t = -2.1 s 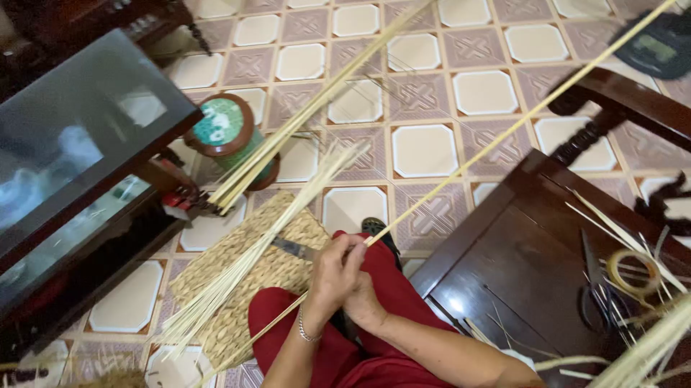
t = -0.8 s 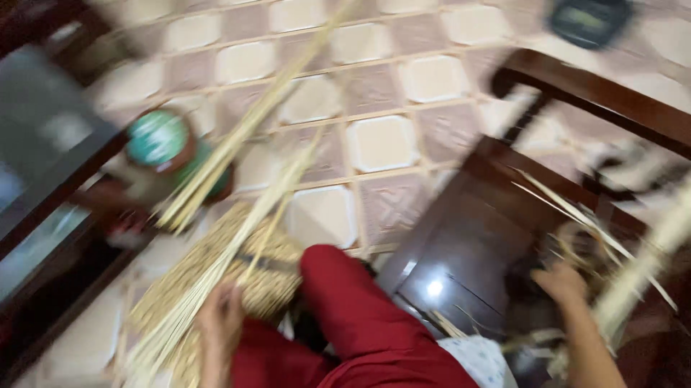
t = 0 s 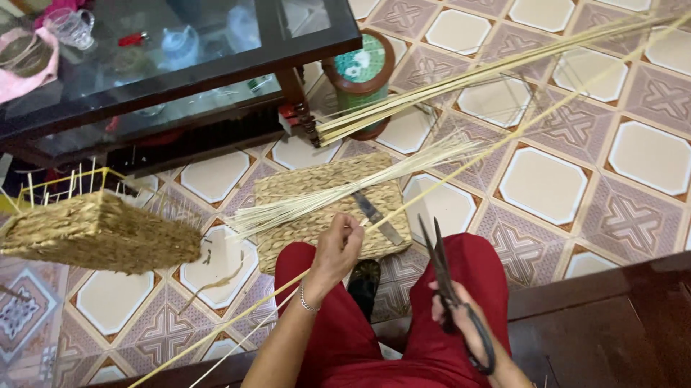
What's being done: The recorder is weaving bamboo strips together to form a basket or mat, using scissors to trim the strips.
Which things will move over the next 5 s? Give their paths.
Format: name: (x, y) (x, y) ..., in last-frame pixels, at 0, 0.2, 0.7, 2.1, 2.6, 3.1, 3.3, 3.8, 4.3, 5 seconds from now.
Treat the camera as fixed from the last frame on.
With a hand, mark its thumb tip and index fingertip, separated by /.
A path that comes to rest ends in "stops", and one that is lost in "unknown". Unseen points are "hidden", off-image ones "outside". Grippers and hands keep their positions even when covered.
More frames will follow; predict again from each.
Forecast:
black scissors: (450, 293) (407, 281) (398, 271) (392, 266) (388, 264) (404, 232) (441, 223) (487, 217) (494, 214) (513, 233)
tied bundle of thin pale sticks: (354, 188) (354, 188) (354, 188) (354, 188) (354, 188) (354, 188) (354, 188) (354, 188) (338, 190) (333, 176)
yellow bamboo strip: (367, 231) (366, 232) (365, 240) (352, 252) (249, 316) (229, 313) (267, 292) (298, 278) (309, 273) (398, 260)
thin white stick: (265, 320) (273, 316) (278, 316) (280, 316) (281, 315) (187, 361) hidden hidden hidden hidden
left hand: (360, 228)/(355, 231) (362, 233)/(357, 233) (366, 242)/(359, 237) (367, 242)/(366, 240) (368, 243)/(366, 246) (379, 252)/(382, 254) (365, 215)/(373, 211) (419, 164)/(427, 149) (354, 198)/(340, 159) (343, 183)/(338, 166)
right hand: (458, 300)/(434, 285) (420, 283)/(401, 279) (406, 267)/(396, 262) (386, 267)/(389, 266) (386, 264)/(391, 279) (389, 252)/(396, 230) (423, 237)/(432, 222) (468, 248)/(473, 230) (475, 249)/(480, 231) (450, 252)/(457, 238)

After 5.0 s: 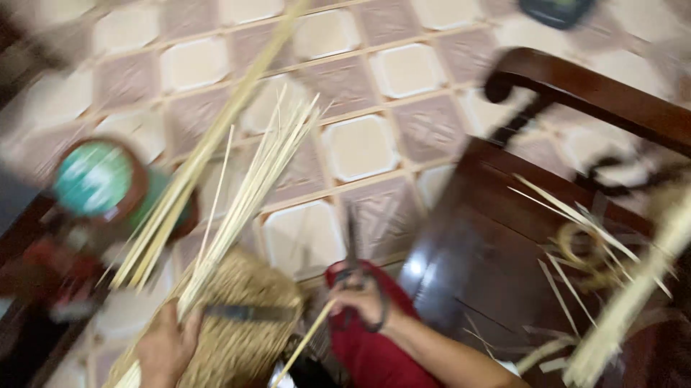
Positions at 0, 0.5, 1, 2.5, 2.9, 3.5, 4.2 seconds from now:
black scissors: (354, 269) (335, 271) (354, 261) (323, 206) (323, 210) (310, 213) (312, 184)
tied bundle of thin pale sticks: (194, 291) (476, 260) (405, 162) stops
yellow bamboo strip: (302, 345) (291, 351) (281, 357) hidden (228, 272) (243, 309) (277, 246)
yellow bamboo strip piece: hidden hidden hidden hidden (309, 201) (280, 158) (256, 216)
left hand: (197, 313)/(177, 301) (483, 249)/(495, 241) (464, 300)/(493, 268) unknown
right hand: (337, 293)/(335, 271) (317, 329)/(321, 321) (335, 300)/(339, 306) (316, 214)/(328, 206) (319, 209)/(323, 207) (292, 216)/(299, 208) (297, 193)/(298, 179)

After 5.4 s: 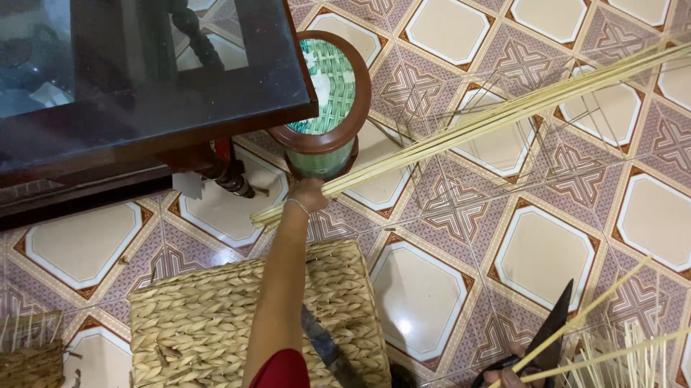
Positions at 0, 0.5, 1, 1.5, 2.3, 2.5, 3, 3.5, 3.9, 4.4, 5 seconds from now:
black scissors: hidden (535, 348) (506, 324) (504, 343) outside outside outside outside outside outside outside
bundle of long bamboo strips: (486, 122) (452, 145) (395, 234) (368, 230) stops
yellow bamboo strip: hidden (421, 375) (377, 344) (382, 351) outside outside outside outside outside outside outside
yellow bamboo strip piece: hidden (511, 350) (493, 321) (511, 343) outside outside outside outside outside outside outside
left hand: (323, 211)/(321, 183) (237, 259)/(233, 242) outside outside outside outside outside outside outside outside outside

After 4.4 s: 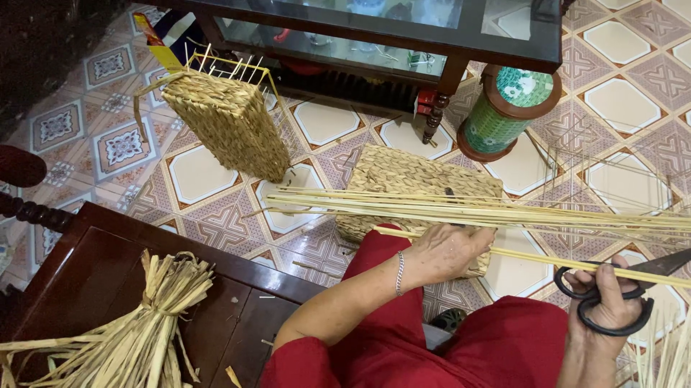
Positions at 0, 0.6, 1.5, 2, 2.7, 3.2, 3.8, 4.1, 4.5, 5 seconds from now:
black scissors: (622, 283) (616, 285) (638, 309) (576, 308) outside outside (576, 379) (580, 311) (557, 257) (515, 283)
yellow bamboo strip: (518, 254) (522, 256) (507, 268) (434, 267) (414, 269) (406, 263) (382, 256) (395, 272) (367, 261) (319, 210)
yellow bamboo strip piece: (551, 260) (555, 263) (545, 273) (467, 271) (471, 295) (459, 295) (387, 258) (395, 272) (367, 261) (298, 300)
right hand: (602, 270)/(610, 267) (599, 270)/(604, 267) (611, 285)/(620, 302) (550, 287)/(556, 292) outside outside (571, 368)/(554, 359) (550, 304)/(562, 292) (527, 248)/(543, 240) (497, 277)/(509, 269)

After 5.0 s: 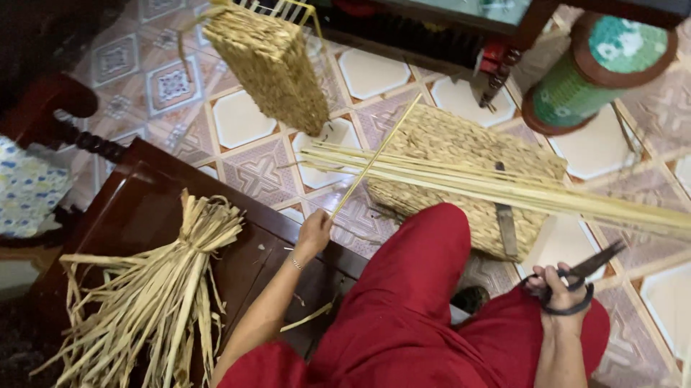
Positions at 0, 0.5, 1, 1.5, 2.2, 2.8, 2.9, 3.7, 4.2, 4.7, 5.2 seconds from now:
black scissors: (569, 280) (562, 279) (546, 288) (559, 292) (621, 290) (630, 296) (624, 295) (625, 296) (626, 300) (676, 361) outside
yellow bamboo strip: (362, 175) (369, 203) hidden hidden hidden (413, 175) (410, 176) hidden hidden hidden hidden
yellow bamboo strip piece: (333, 261) (265, 287) hidden hidden hidden hidden hidden hidden hidden hidden hidden
long pale bamboo strip: hidden hidden hidden (479, 219) (512, 236) (537, 238) (539, 240) (548, 246) (545, 246) (620, 270) (650, 325)
left hand: (331, 220)/(326, 218) (361, 213)/(359, 210) (442, 204)/(443, 197) (450, 209)/(442, 207) (479, 214)/(476, 209) (487, 217)/(491, 211) (493, 221)/(492, 216) (499, 225)/(506, 223) (494, 228)/(498, 223) (466, 223)/(467, 216) (410, 230)/(411, 229)
right hand: (549, 271)/(564, 265) (540, 271)/(553, 265) (524, 282)/(535, 279) (540, 278)/(551, 277) (600, 266)/(627, 272) (625, 283)/(615, 280) (627, 277)/(623, 281) (665, 275)/(669, 269) (607, 291)/(607, 283) (652, 349)/(645, 345) outside

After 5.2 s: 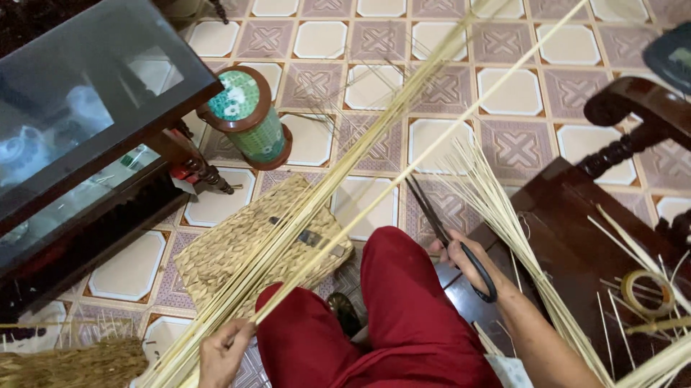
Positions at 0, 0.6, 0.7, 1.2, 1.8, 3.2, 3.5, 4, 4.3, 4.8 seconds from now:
black scissors: (448, 241) (443, 256) (443, 256) (444, 263) (443, 272) (456, 268) (456, 268) (448, 280) (452, 290) (456, 288)
yellow bamboo strip: hidden (314, 309) (313, 309) (319, 319) (314, 328) (337, 324) (337, 324) hidden hidden hidden
long pale bamboo strip: (394, 183) (414, 226) (413, 226) (421, 234) (420, 241) (430, 243) (431, 243) (425, 251) (428, 264) (431, 262)
left hand: (248, 330)/(252, 325) (263, 353)/(264, 351) (264, 355)/(265, 353) (266, 359)/(266, 359) (272, 363)/(275, 362) (278, 372)/(274, 368) (276, 370)/(274, 366) (270, 370)/(268, 367) (273, 372)/(271, 372) (280, 360)/(276, 361)
right hand: (452, 242)/(436, 232) (450, 250)/(434, 273) (449, 251)/(435, 273) (438, 259)/(435, 273) (441, 288)/(438, 281) (447, 275)/(447, 279) (447, 280)/(445, 266) (438, 294)/(442, 288) (453, 311)/(449, 299) (454, 311)/(449, 297)

